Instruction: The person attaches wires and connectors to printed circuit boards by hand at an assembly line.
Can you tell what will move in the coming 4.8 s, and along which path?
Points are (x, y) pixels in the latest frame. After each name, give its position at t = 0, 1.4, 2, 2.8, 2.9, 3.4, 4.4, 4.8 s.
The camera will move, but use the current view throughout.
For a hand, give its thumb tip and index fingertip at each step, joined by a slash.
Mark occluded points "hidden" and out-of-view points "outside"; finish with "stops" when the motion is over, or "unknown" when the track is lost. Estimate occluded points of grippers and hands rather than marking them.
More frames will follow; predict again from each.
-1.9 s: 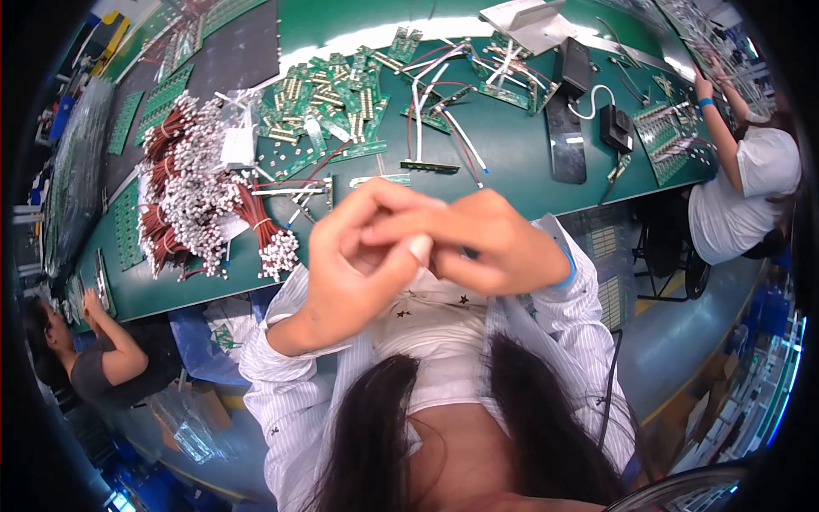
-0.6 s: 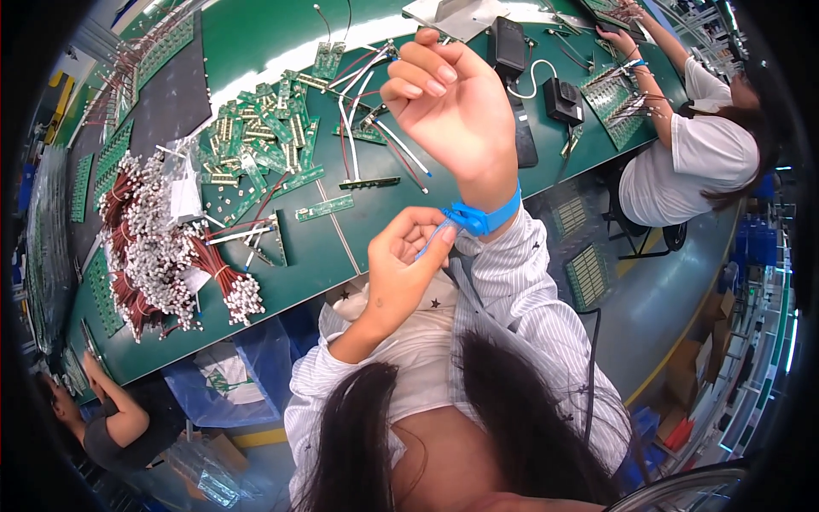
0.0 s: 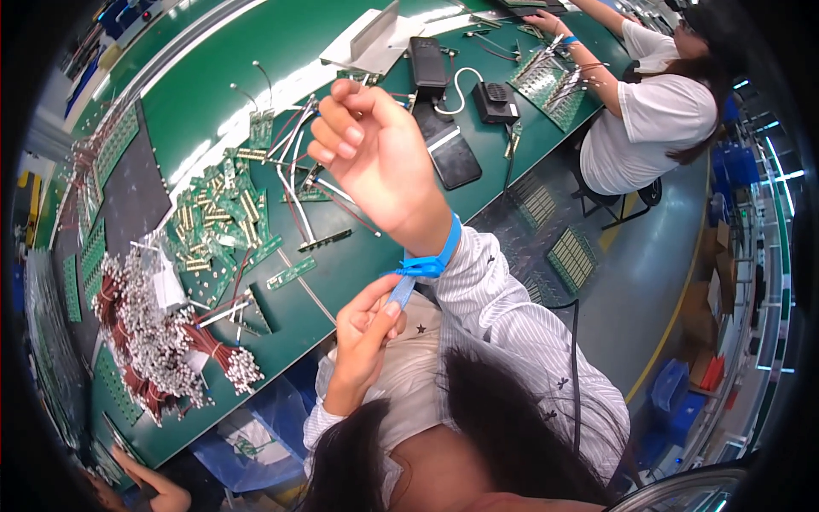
left hand: (396, 306)/(399, 273) (396, 335)/(398, 310) (378, 314)/(366, 287) (368, 328)/(352, 313) (366, 329)/(351, 316) (362, 325)/(347, 314) (361, 324)/(340, 303) (378, 336)/(360, 318)
right hand: (349, 96)/(342, 97) (395, 308)/(400, 331) (379, 328)/(353, 324) (371, 352)/(330, 351) (372, 353)/(329, 352) (372, 354)/(328, 354) (371, 355)/(315, 351) (380, 364)/(317, 369)

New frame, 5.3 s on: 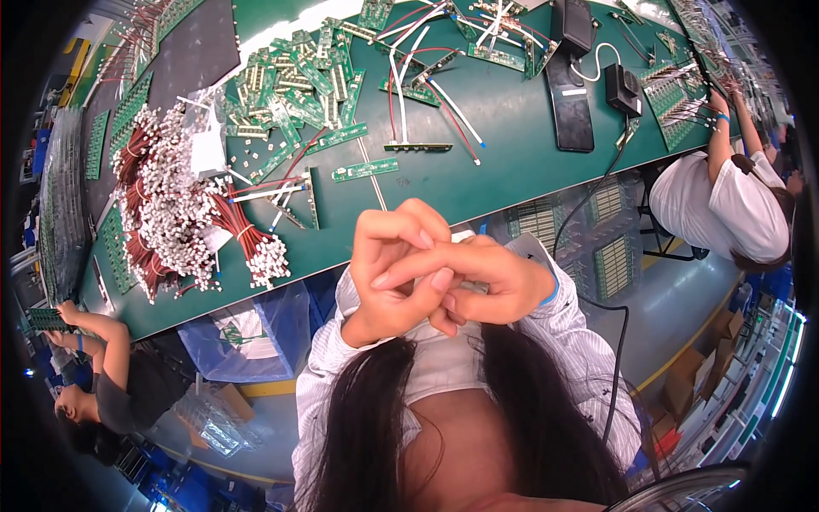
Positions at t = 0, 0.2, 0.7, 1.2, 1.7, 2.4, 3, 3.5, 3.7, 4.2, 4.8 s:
left hand: (448, 267)/(416, 232) (444, 265)/(417, 238) (443, 269)/(416, 242) (444, 259)/(414, 240) (444, 261)/(417, 241) (431, 266)/(440, 262) (420, 246)/(433, 237) (404, 235)/(421, 222) (372, 248)/(389, 233) (308, 250)/(312, 225) (127, 402)/(95, 324)
right hand: (448, 301)/(390, 281) (446, 301)/(388, 280) (452, 298)/(388, 273) (447, 296)/(388, 273) (445, 290)/(391, 276) (458, 245)/(436, 251) (455, 238)/(437, 251) (484, 222)/(466, 207) (454, 201)/(435, 192) (399, 184)/(381, 184) (458, 209)/(442, 206)

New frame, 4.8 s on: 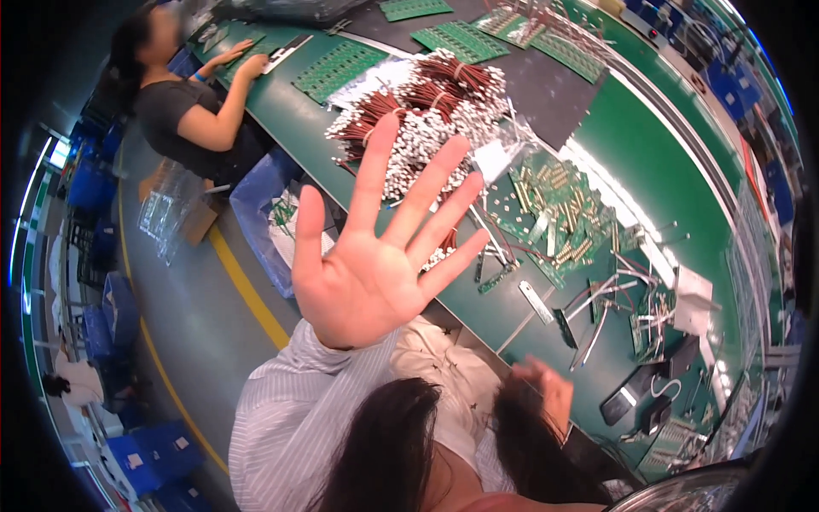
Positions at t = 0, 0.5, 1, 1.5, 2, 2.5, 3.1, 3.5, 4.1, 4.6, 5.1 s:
left hand: (321, 186)/(393, 122) (412, 202)/(494, 166) (448, 207)/(503, 177) (462, 208)/(514, 190) (507, 260)/(534, 243) (508, 260)/(525, 252) (448, 235)/(469, 242) (483, 292)/(484, 301) (524, 357)/(536, 335) (504, 354)/(512, 344) (503, 353)/(510, 346)
right hand: (541, 376)/(529, 363) (627, 354)/(588, 282) (612, 344)/(587, 285) (517, 330)/(554, 269) (610, 331)/(557, 279) (600, 330)/(584, 292) (597, 348)/(588, 361) (570, 367)/(557, 378) (504, 363)/(513, 338) (487, 378)/(496, 344) (487, 379)/(493, 342)

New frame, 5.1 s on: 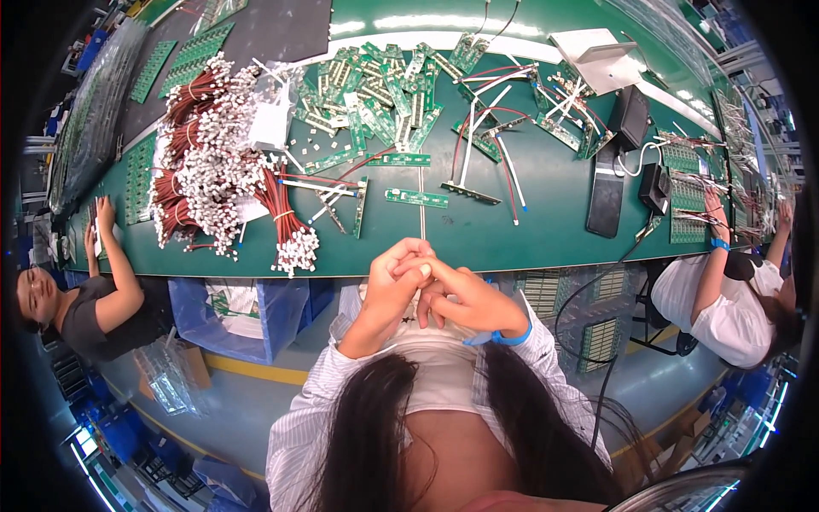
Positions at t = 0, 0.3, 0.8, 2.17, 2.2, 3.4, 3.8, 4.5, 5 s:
left hand: (427, 267)/(430, 255) (447, 246)/(445, 215) (509, 285)/(502, 273) (514, 296)/(528, 277) (515, 292)/(527, 275) (516, 277)/(525, 265) (518, 280)/(527, 269) (482, 297)/(485, 294) (365, 232)/(366, 224)
right hand: (433, 303)/(409, 266) (475, 191)/(455, 172) (481, 167)/(460, 152) (507, 192)/(484, 186) (502, 192)/(480, 186) (525, 181)/(506, 177) (501, 190)/(485, 188) (481, 202)/(477, 193) (429, 212)/(433, 200)

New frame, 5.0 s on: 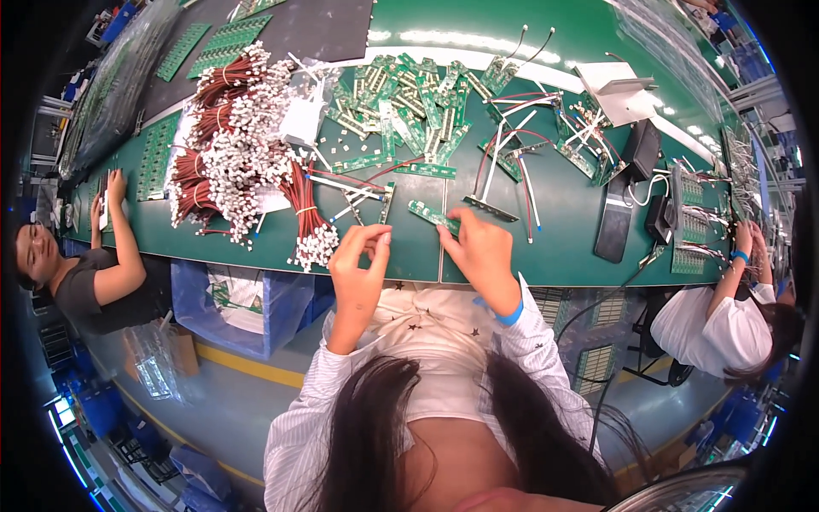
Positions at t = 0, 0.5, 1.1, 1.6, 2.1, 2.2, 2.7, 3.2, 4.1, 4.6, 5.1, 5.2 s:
small bare green circuit board strip: (434, 216) (426, 247) (414, 251) (414, 253) (416, 250) (421, 252) (427, 255) (429, 246) (428, 241) (448, 265) (461, 247) (460, 247)
small circuit board strip with red wire and white ribbon cable: (490, 209) (490, 209) (480, 216) (473, 217) (430, 247) (438, 251) (438, 252) (433, 237) (433, 230) (458, 244) (470, 229) (469, 229)
left hand: (388, 237)/(389, 230) (436, 258)/(439, 237) (406, 235)/(420, 229) (407, 240)/(420, 233) (412, 237)/(417, 220) (417, 237)/(422, 222) (422, 247)/(425, 227) (427, 232)/(430, 225) (423, 224)/(429, 220) (450, 242)/(458, 235) (465, 224)/(473, 220) (464, 223)/(471, 219)
right hand: (449, 226)/(454, 214) (444, 273)/(446, 258) (499, 232)/(503, 226) (470, 218)/(477, 214) (458, 244)/(457, 242) (462, 249)/(461, 246) (465, 241)/(469, 242) (665, 288)/(668, 278) (686, 266)/(681, 265) (684, 252)/(687, 239) (663, 159)/(657, 149) (661, 156)/(654, 146)

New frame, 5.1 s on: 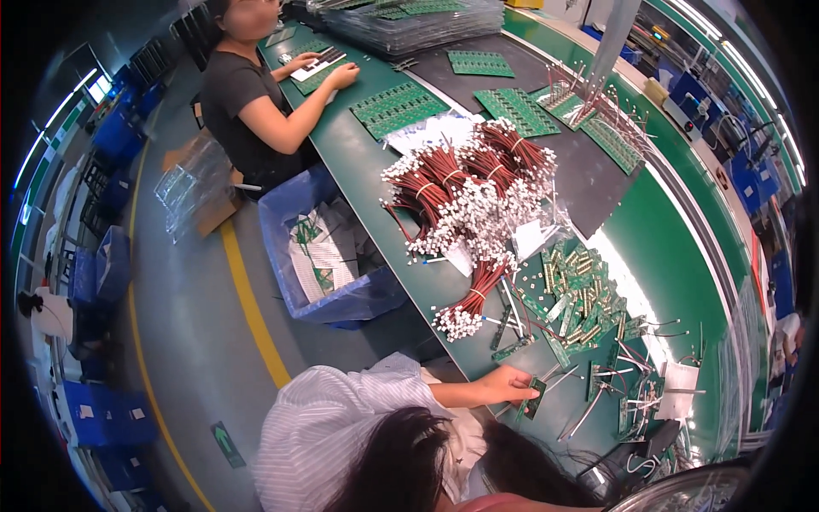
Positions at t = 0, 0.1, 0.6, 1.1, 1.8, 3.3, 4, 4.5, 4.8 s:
small circuit board strip with red wire and white ribbon cable: (534, 398) (533, 397) (533, 398) (535, 399) (534, 399) (550, 383) hidden hidden hidden
large green circuit board panel with attached wires: hidden hidden hidden hidden hidden (635, 362) (608, 367) (600, 373) (606, 362)
left hand: (537, 394)/(539, 394) (538, 392)/(540, 393) (539, 392)/(540, 394) (538, 394)/(541, 396) (538, 394)/(542, 396) (558, 392)/(575, 358) (534, 368)/(554, 362) (531, 378)/(547, 373) (525, 366)/(540, 355)
right hand: (658, 453)/(661, 443) (659, 450)/(661, 439) (660, 445)/(661, 434) (660, 449)/(660, 436) (660, 453)/(658, 438) (631, 444)/(636, 436) (623, 424)/(620, 388) (611, 428)/(612, 395) (578, 467)/(577, 443)

